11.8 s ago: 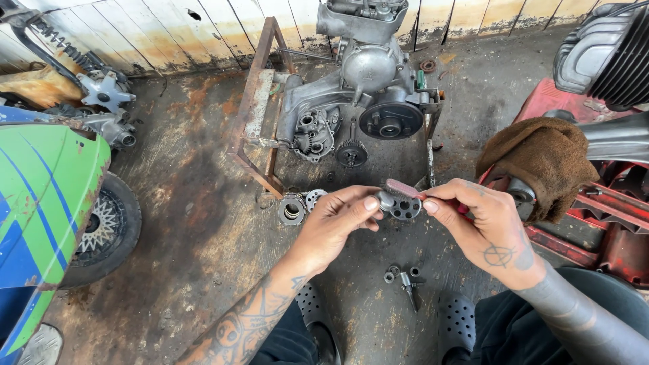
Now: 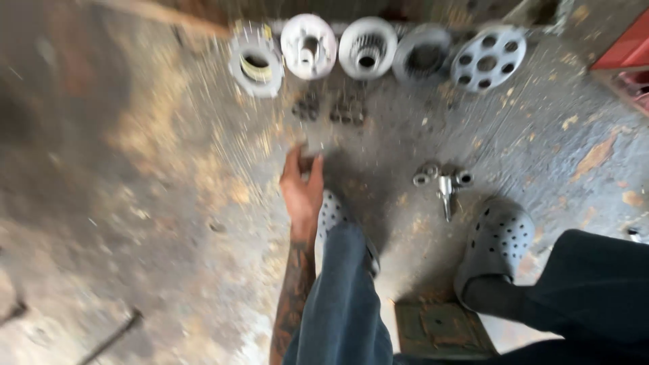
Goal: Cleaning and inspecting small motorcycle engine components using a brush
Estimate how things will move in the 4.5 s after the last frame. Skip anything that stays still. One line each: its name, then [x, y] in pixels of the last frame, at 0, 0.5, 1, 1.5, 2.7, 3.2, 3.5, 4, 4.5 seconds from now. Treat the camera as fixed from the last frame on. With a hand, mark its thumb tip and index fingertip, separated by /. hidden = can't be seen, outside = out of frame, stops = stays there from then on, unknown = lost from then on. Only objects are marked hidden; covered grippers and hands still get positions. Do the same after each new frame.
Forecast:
small toothed metal gear: [421, 179] [421, 179] [421, 179] [416, 158] hidden hidden hidden outside outside
left hand: [318, 160]/[308, 148] [321, 220]/[322, 202] [395, 190]/[417, 164] [416, 163]/[410, 142] unknown

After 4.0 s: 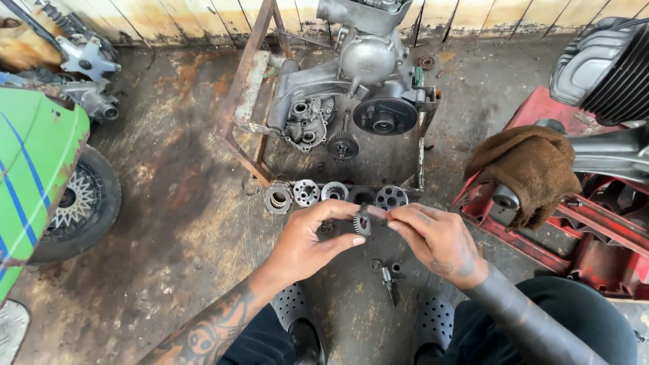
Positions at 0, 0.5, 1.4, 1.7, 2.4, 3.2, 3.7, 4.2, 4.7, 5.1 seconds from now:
pink toothbrush: [385, 215] [386, 216] [381, 235] [381, 242] [385, 228] [380, 237] [424, 218] [403, 236] [400, 232] [393, 220]
small toothed metal gear: [362, 223] [362, 222] [361, 227] [363, 226] [355, 225] [360, 237] [357, 229] [363, 235] [364, 227] [372, 231]
left hand: [362, 243]/[361, 214] [360, 242]/[359, 209] [360, 245]/[356, 214] [361, 248]/[357, 214] [356, 244]/[358, 211] [355, 255]/[359, 226] [353, 252]/[358, 217] [359, 256]/[364, 218] [361, 250]/[364, 212] [362, 251]/[367, 219]
right hand: [391, 229]/[388, 222] [390, 235]/[386, 227] [386, 244]/[386, 235] [386, 250]/[386, 240] [398, 233]/[389, 228] [399, 246]/[385, 229] [436, 227]/[427, 209] [418, 236]/[408, 220] [411, 237]/[402, 225] [401, 238]/[394, 223]

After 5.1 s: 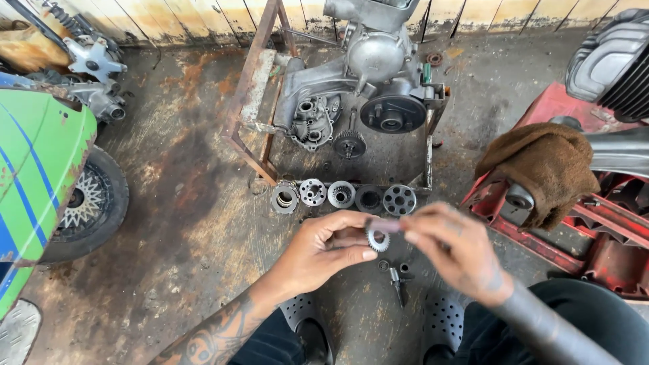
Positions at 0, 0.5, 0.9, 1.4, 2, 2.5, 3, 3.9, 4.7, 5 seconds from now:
pink toothbrush: [400, 226] [403, 240] [413, 218] [404, 235] [407, 238] [414, 227] [411, 232] [401, 239] [409, 233] [406, 243]
small toothed metal gear: [378, 237] [373, 244] [373, 237] [370, 228] [369, 235] [365, 232] [368, 236] [374, 243] [373, 240] [371, 237]
left hand: [368, 257]/[373, 225] [369, 262]/[376, 228] [370, 261]/[374, 227] [367, 252]/[369, 218] [364, 250]/[372, 218] [357, 245]/[369, 217] [358, 250]/[373, 216] [369, 265]/[374, 212] [370, 264]/[366, 205] [371, 262]/[367, 203]
right hand: [408, 244]/[401, 229] [415, 247]/[408, 230] [420, 236]/[415, 216] [411, 241]/[405, 228] [417, 235]/[409, 228] [424, 231]/[417, 221] [421, 240]/[414, 223] [409, 248]/[402, 232] [415, 246]/[408, 231] [413, 252]/[407, 235]

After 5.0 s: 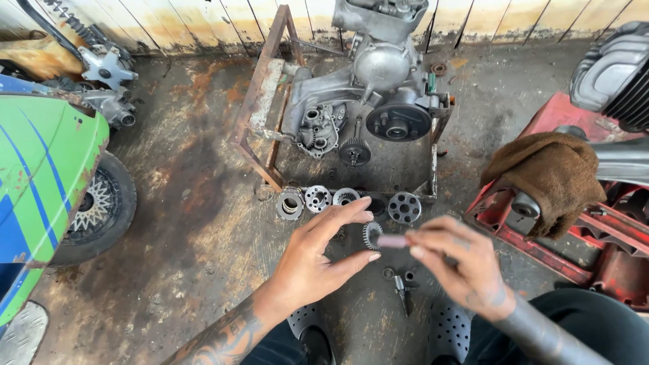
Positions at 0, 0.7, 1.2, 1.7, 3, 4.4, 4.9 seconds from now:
pink toothbrush: [408, 241] [406, 251] [421, 215] [411, 241] [418, 227] [397, 236] [409, 234]
left hand: [372, 259]/[368, 201] [370, 261]/[373, 218] [369, 257]/[367, 223] [380, 266]/[377, 215] [363, 252]/[373, 211] [376, 239]/[375, 206] [375, 250]/[377, 220]
right hand: [415, 250]/[408, 233] [412, 254]/[407, 239] [425, 231]/[421, 214] [411, 256]/[407, 240] [426, 230]/[419, 214] [403, 246]/[400, 238] [414, 250]/[411, 240]

